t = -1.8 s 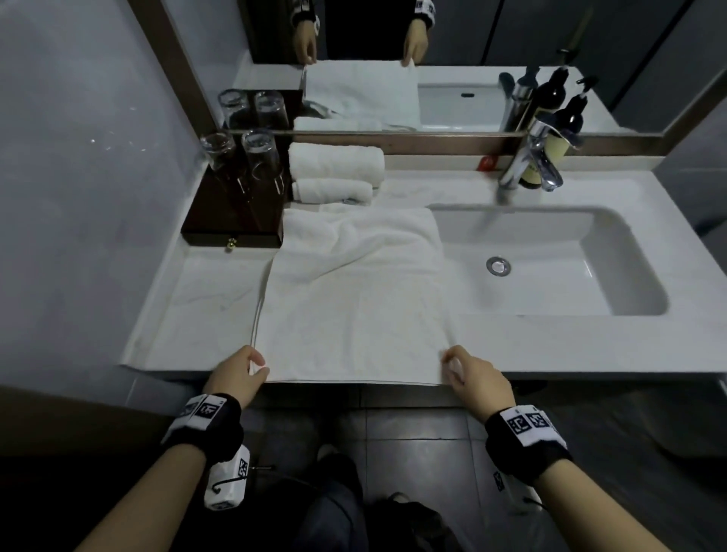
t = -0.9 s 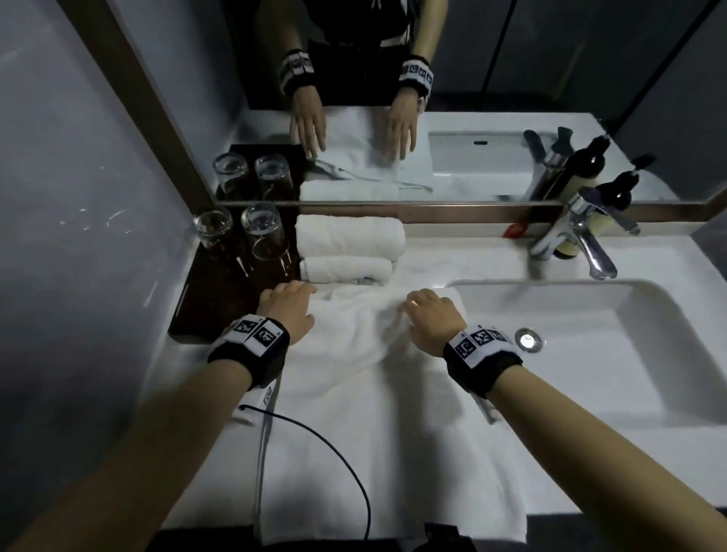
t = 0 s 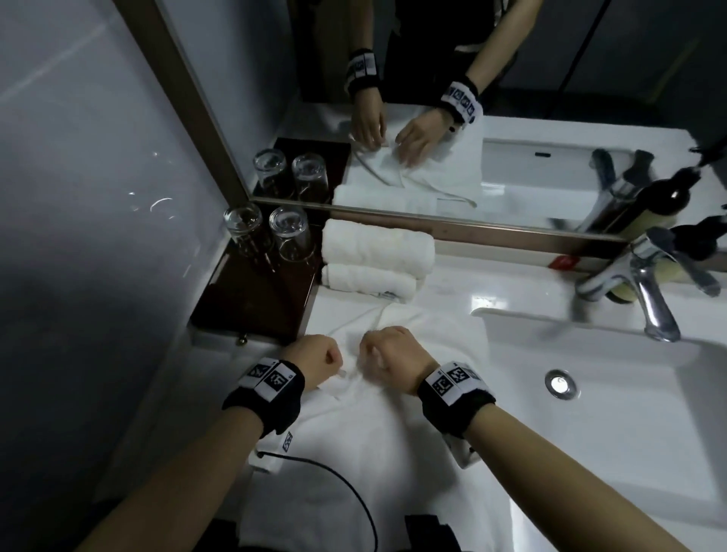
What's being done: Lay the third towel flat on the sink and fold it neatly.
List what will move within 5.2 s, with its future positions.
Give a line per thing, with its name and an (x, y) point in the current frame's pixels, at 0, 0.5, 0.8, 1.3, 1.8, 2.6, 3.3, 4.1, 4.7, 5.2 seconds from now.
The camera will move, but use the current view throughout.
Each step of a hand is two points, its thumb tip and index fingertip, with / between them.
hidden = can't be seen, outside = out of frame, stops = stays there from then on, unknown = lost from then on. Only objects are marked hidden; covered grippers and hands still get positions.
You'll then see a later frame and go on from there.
white towel: (384, 427) (380, 428) (375, 429) (371, 423) (360, 413) (370, 396) (380, 405) (382, 407) (367, 455) (365, 462)
left hand: (335, 361)/(337, 367) (344, 367)/(344, 358) (319, 341)/(316, 344) (315, 324)/(307, 329) (310, 302)/(311, 310) (288, 279)/(285, 280) (311, 283)/(313, 284) (277, 363)/(267, 339) (251, 416)/(260, 389) (246, 446)/(256, 427)
right hand: (371, 360)/(366, 355) (362, 398)/(364, 381) (353, 406)/(336, 387) (344, 344)/(341, 340) (328, 291)/(330, 291) (458, 315)/(473, 320) (481, 315)/(481, 315) (498, 389)/(500, 364) (491, 501)/(491, 517) (486, 533)/(488, 551)

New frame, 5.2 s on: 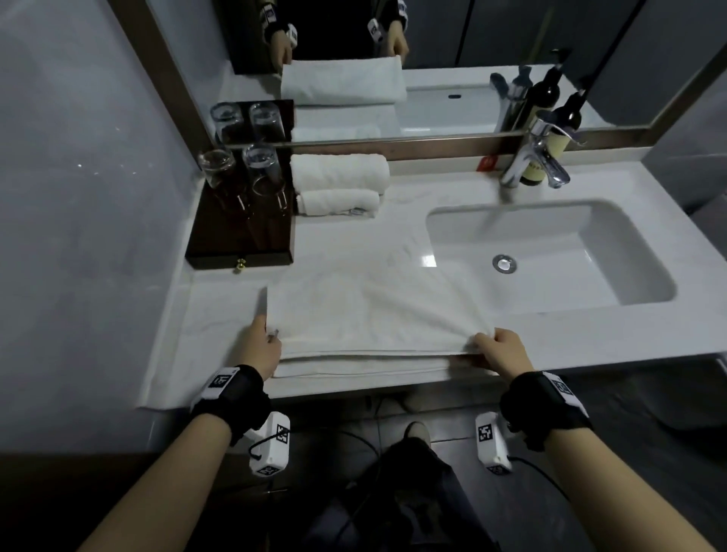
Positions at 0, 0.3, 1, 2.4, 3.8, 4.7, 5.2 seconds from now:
white towel: (373, 322) (370, 325) (363, 321) (370, 311) (371, 290) (372, 291) (372, 285)
left hand: (269, 340)/(273, 327) (284, 340)/(259, 308) (356, 342)/(340, 286) (334, 296)/(324, 296) (321, 218)/(330, 215) (372, 279)/(364, 240) (366, 332)/(358, 298)
right hand: (473, 342)/(477, 351) (465, 339)/(489, 315) (387, 337)/(375, 289) (391, 256)/(389, 236) (384, 220)/(388, 213) (378, 268)/(377, 233) (393, 320)/(385, 283)

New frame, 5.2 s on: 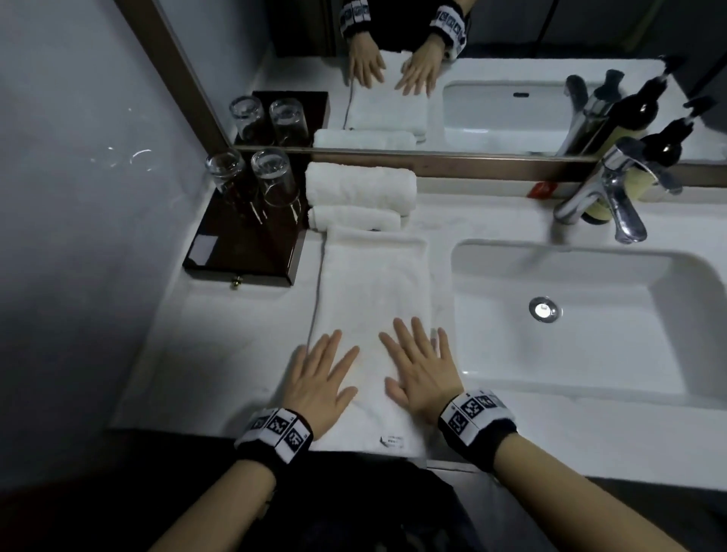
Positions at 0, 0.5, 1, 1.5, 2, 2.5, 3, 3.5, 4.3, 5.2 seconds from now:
white towel: (370, 330) (367, 336) (359, 348) (366, 342) (369, 337) (367, 333) (369, 331) (366, 329) stops
left hand: (353, 384)/(352, 343) (354, 451)/(348, 393) (300, 455)/(322, 438) (314, 458)/(322, 441) (325, 402)/(322, 397) (340, 457)/(351, 433) (335, 439)/(350, 416) (340, 440)/(340, 413) (344, 379)/(360, 372) (322, 381)/(355, 364)
right hand: (386, 376)/(386, 330) (369, 463)/(372, 416) (398, 464)/(396, 438) (404, 474)/(403, 453) (402, 408)/(403, 399) (397, 398)/(405, 393) (391, 447)/(388, 421) (396, 399)/(391, 380) (406, 433)/(389, 415) (416, 423)/(398, 394)

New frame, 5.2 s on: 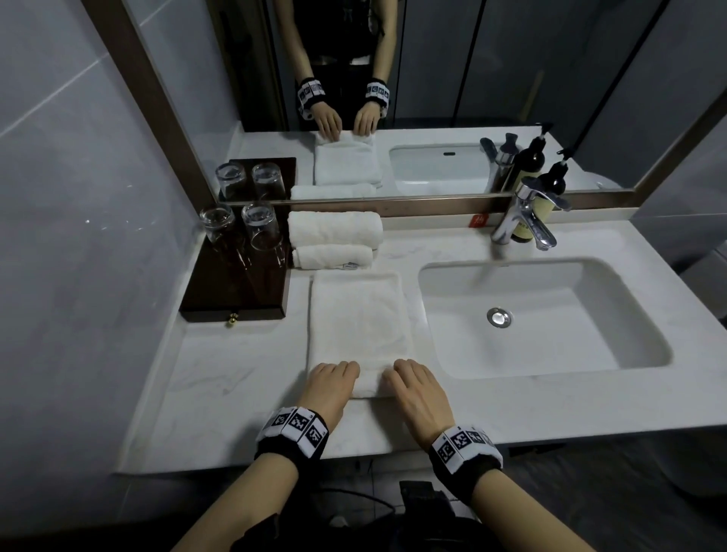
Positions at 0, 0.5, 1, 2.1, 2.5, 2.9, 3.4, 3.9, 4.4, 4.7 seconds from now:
white towel: (359, 333) (353, 342) (353, 340) (358, 342) (359, 342) (362, 347) (354, 347) (358, 353) stops
left hand: (328, 389)/(354, 371) (327, 407)/(351, 388) (327, 413)/(339, 398) (326, 376)/(353, 354) (343, 385)/(349, 363) (327, 401)/(341, 378) (334, 359)/(349, 345) (353, 361)/(347, 343) (346, 351)/(354, 336) (330, 400)/(342, 364)
right hand: (414, 414)/(395, 390) (397, 405)/(388, 390) (393, 394)/(378, 374) (388, 375)/(373, 356) (398, 398)/(382, 375) (387, 383)/(374, 359) (399, 396)/(376, 360) (381, 365)/(369, 343) (392, 372)/(376, 342) (378, 361)/(367, 339)

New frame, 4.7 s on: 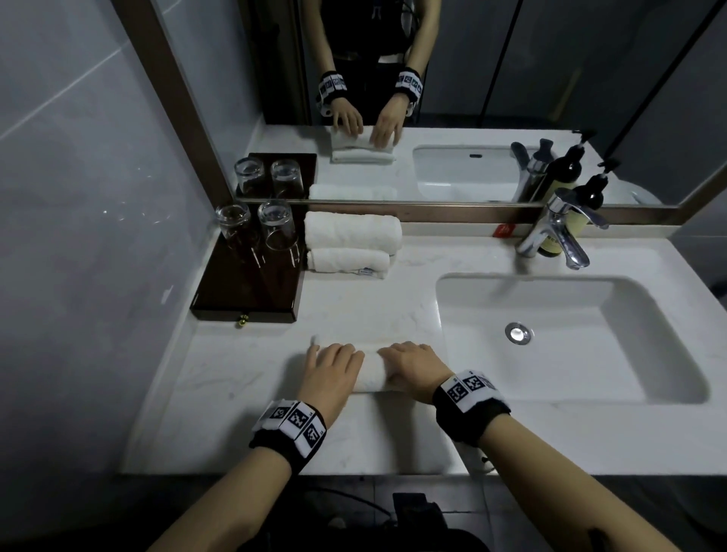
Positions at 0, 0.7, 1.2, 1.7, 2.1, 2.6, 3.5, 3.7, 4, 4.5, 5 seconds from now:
white towel: (370, 366) (367, 364) (368, 349) (370, 333) (356, 280) (352, 269) stops
left hand: (337, 414)/(352, 378) (344, 369)/(357, 334) (335, 360)/(354, 333) (342, 356)/(355, 322) (350, 283)/(358, 263) (332, 274)/(341, 261) (332, 279)/(343, 268) (325, 279)/(339, 268) (325, 279)/(336, 272) (326, 276)/(343, 261) (323, 282)/(335, 278)
right hand: (389, 377)/(379, 352) (395, 369)/(382, 342) (395, 363)/(379, 329) (404, 345)/(392, 324) (397, 291)/(386, 268) (374, 279)/(367, 257) (385, 290)/(378, 272) (381, 291)/(376, 272) (381, 280)/(375, 267) (381, 292)/(376, 274) (372, 300)/(374, 275)

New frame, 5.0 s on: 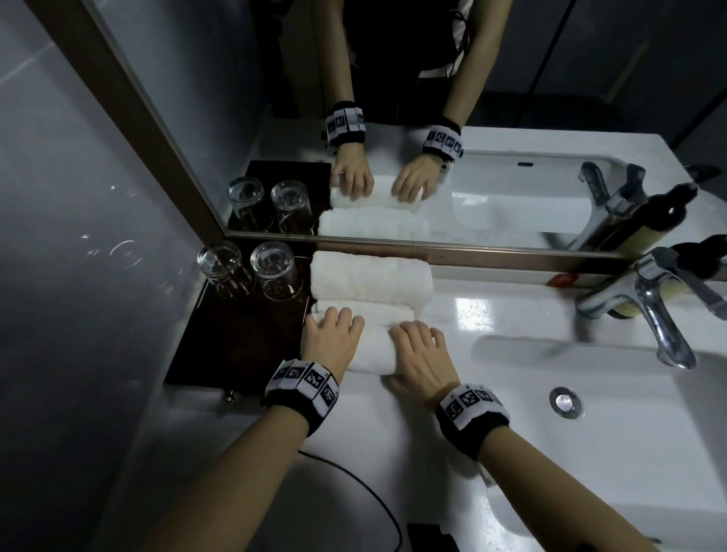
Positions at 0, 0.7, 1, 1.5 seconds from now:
left hand: (330, 357)/(345, 348) (330, 358)/(348, 333) (323, 370)/(348, 322) (326, 415)/(342, 389)
right hand: (391, 378)/(394, 343) (391, 346)/(387, 321) (386, 381)/(393, 334) (428, 406)/(417, 389)

